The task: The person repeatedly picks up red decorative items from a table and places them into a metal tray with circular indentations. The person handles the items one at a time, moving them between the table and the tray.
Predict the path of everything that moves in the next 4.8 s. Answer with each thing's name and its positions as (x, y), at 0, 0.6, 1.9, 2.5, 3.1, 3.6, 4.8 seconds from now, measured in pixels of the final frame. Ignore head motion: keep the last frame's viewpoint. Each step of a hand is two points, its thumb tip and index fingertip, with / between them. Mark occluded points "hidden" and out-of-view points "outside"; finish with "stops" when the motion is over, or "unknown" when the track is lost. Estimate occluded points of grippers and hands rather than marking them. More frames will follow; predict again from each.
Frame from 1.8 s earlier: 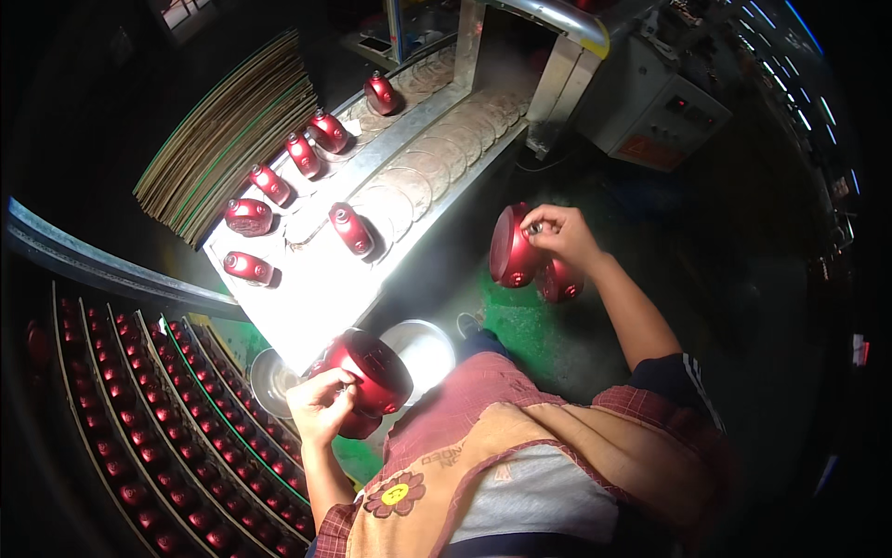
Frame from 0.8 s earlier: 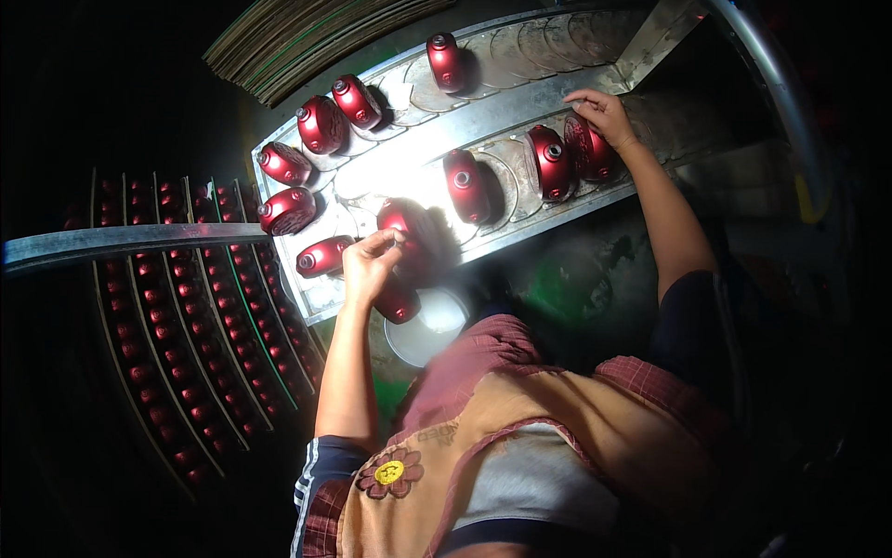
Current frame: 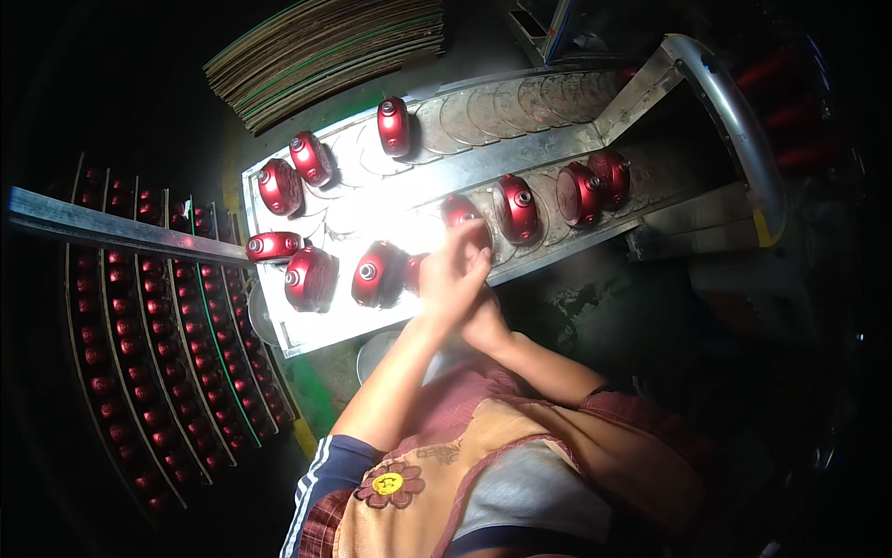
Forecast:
round red embossed bottle: (421, 275) (484, 95) (389, 105) (389, 105) (389, 105) (389, 105) hidden
left hand: (470, 255)/(467, 222) (345, 455)/(337, 448) (434, 227)/(413, 208) (330, 454)/(330, 446) (245, 551)/(241, 548) outside (123, 467)/(119, 462)
right hand: (432, 298)/(441, 267) (470, 90)/(497, 78) (455, 220)/(477, 179) (373, 379)/(365, 358) (226, 447)/(213, 441) (131, 337)/(123, 330) (45, 356)/(38, 357)

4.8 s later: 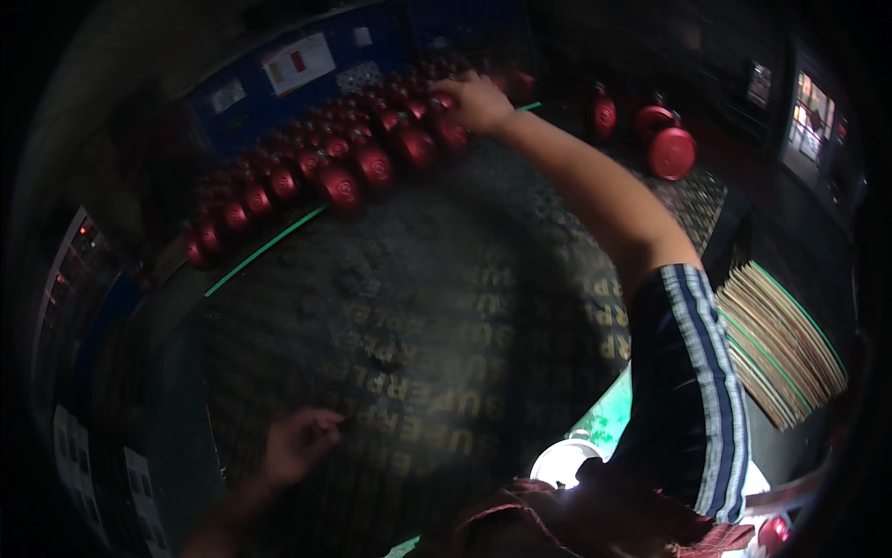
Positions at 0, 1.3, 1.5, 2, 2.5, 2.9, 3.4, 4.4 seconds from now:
round red embossed bottle: (447, 124) (544, 193) (541, 191) (641, 212) (650, 371) (615, 440) (620, 444) (586, 434)
round red embossed bottle: (339, 186) (346, 196) (342, 196) (353, 237) (408, 481) (503, 534) (576, 457) (558, 421)
left hand: (334, 436)/(336, 420) (359, 176)/(339, 152) (355, 174)/(334, 155) (316, 238)/(322, 188) (316, 555)/(346, 425) outside/(530, 537) (571, 462)/(602, 459) (554, 426)/(578, 434)
right hand: (448, 116)/(433, 87) (555, 204)/(543, 156) (553, 197)/(542, 151) (646, 253)/(686, 203) (692, 505)/(742, 468) (684, 520)/(698, 497) (651, 488)/(642, 477) (633, 490)/(629, 467)

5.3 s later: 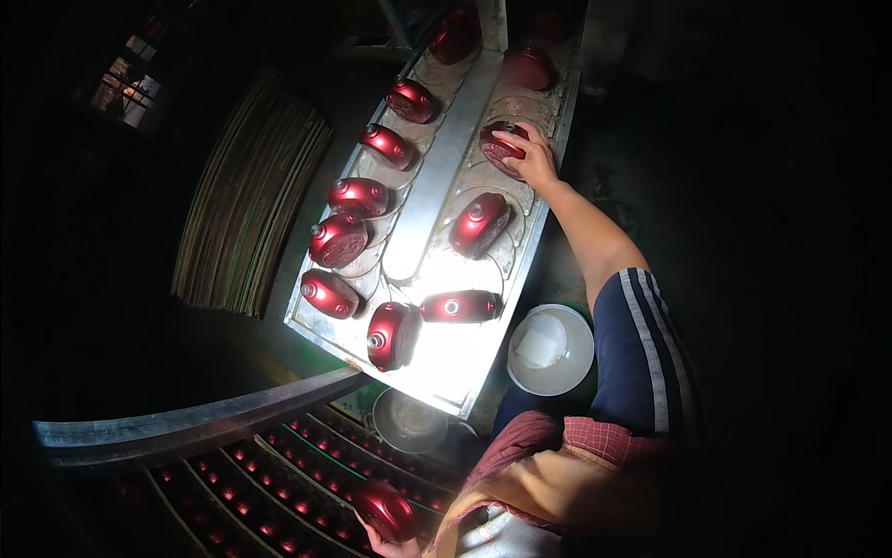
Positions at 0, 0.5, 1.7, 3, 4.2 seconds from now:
round red embossed bottle: (506, 148) (533, 63) (533, 63) (533, 63) hidden
round red embossed bottle: (383, 511) (409, 473) (390, 223) (339, 230) (339, 230)
left hand: (362, 520)/(358, 496) (382, 488)/(367, 466) (379, 184)/(334, 182) (406, 225)/(406, 206) (450, 265)/(436, 244)
right hand: (507, 162)/(497, 132) (516, 166)/(486, 124) (527, 119)/(515, 91) (595, 269)/(596, 238) (466, 224)/(471, 195)

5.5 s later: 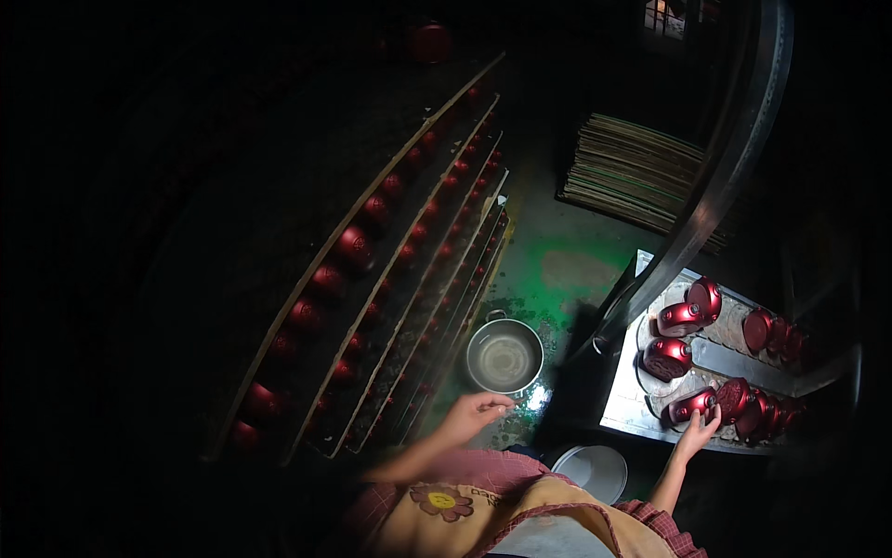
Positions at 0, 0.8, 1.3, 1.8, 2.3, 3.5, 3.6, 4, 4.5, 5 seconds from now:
round red embossed bottle: hidden (224, 106) (234, 113) (270, 98) (267, 89) (343, 104) (355, 109) (479, 254) (509, 283) (495, 307)
round red embossed bottle: hidden (208, 125) (208, 125) (208, 125) (208, 125) (109, 285) (105, 303) (175, 414) (417, 307) (429, 289)
left hand: (504, 411)/(512, 403) (175, 454)/(180, 444) (177, 431)/(172, 422) (141, 382)/(134, 366) (180, 107)/(171, 94) (84, 297)/(76, 258) (76, 314)/(68, 275) (139, 413)/(175, 353) (387, 313)/(434, 298) (413, 294)/(446, 295)
right hand: (699, 412)/(718, 405) (272, 108)/(257, 83) (237, 116)/(226, 100) (280, 84)/(266, 70) (279, 97)/(267, 73) (352, 91)/(375, 58) (362, 96)/(388, 62) (491, 260)/(464, 259) (524, 285)/(495, 283) (519, 304)/(496, 294)

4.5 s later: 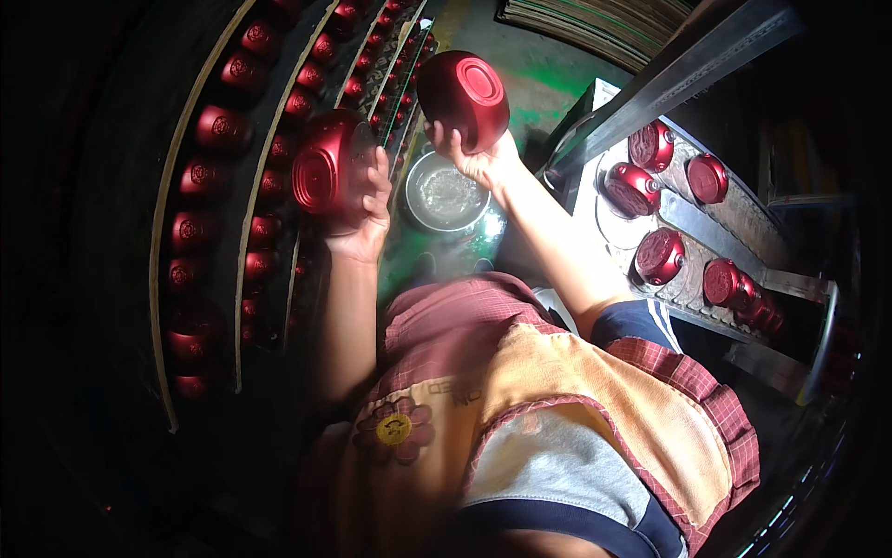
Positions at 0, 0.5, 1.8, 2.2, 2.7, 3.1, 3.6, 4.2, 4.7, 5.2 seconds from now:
round red embossed bottle: (463, 100) (456, 127) (713, 283) (751, 301) (751, 301) (751, 301) (751, 301) hidden hidden hidden
round red embossed bottle: (334, 167) (368, 132) (656, 220) (741, 220) (731, 188) (738, 193) (790, 242) stops
left hand: (314, 179)/(365, 143) (357, 136)/(395, 125) (638, 189)/(617, 141) (735, 194)/(732, 161) (728, 185)/(739, 167) (733, 197)/(744, 175) (744, 310)/(737, 299) (693, 544)/(695, 532) (665, 508)/(668, 489) (693, 241)/(684, 219)
right hand: (478, 102)/(439, 105) (478, 123)/(448, 116) (731, 293)/(750, 295) (721, 288)/(741, 286) (699, 347)/(714, 351) (651, 403)/(659, 402) (729, 337)/(734, 330) (785, 395)/(791, 382) (828, 325)/(840, 307) (835, 246)/(844, 246)

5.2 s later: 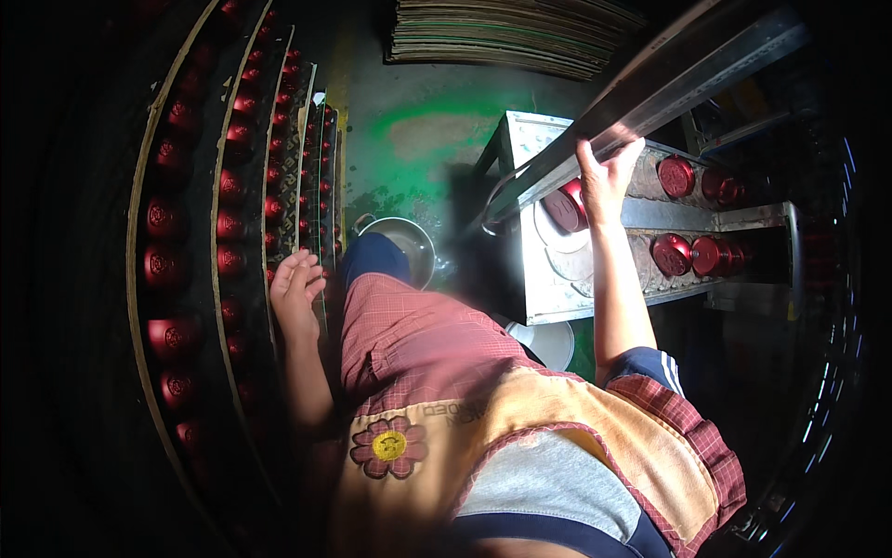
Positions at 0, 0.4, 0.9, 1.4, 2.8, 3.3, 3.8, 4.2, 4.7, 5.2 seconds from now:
round red embossed bottle: hidden hidden hidden hidden hidden outside outside outside outside (124, 2)
left hand: (303, 262)/(305, 251) (369, 170)/(373, 165) (457, 91)/(461, 94) (447, 39)/(450, 40) (668, 84)/(667, 91) (568, 55)/(563, 57) unknown
right hand: (576, 140)/(612, 125) (579, 170)/(621, 150) (687, 216)/(656, 195) (659, 277)/(649, 255) outside outside unknown

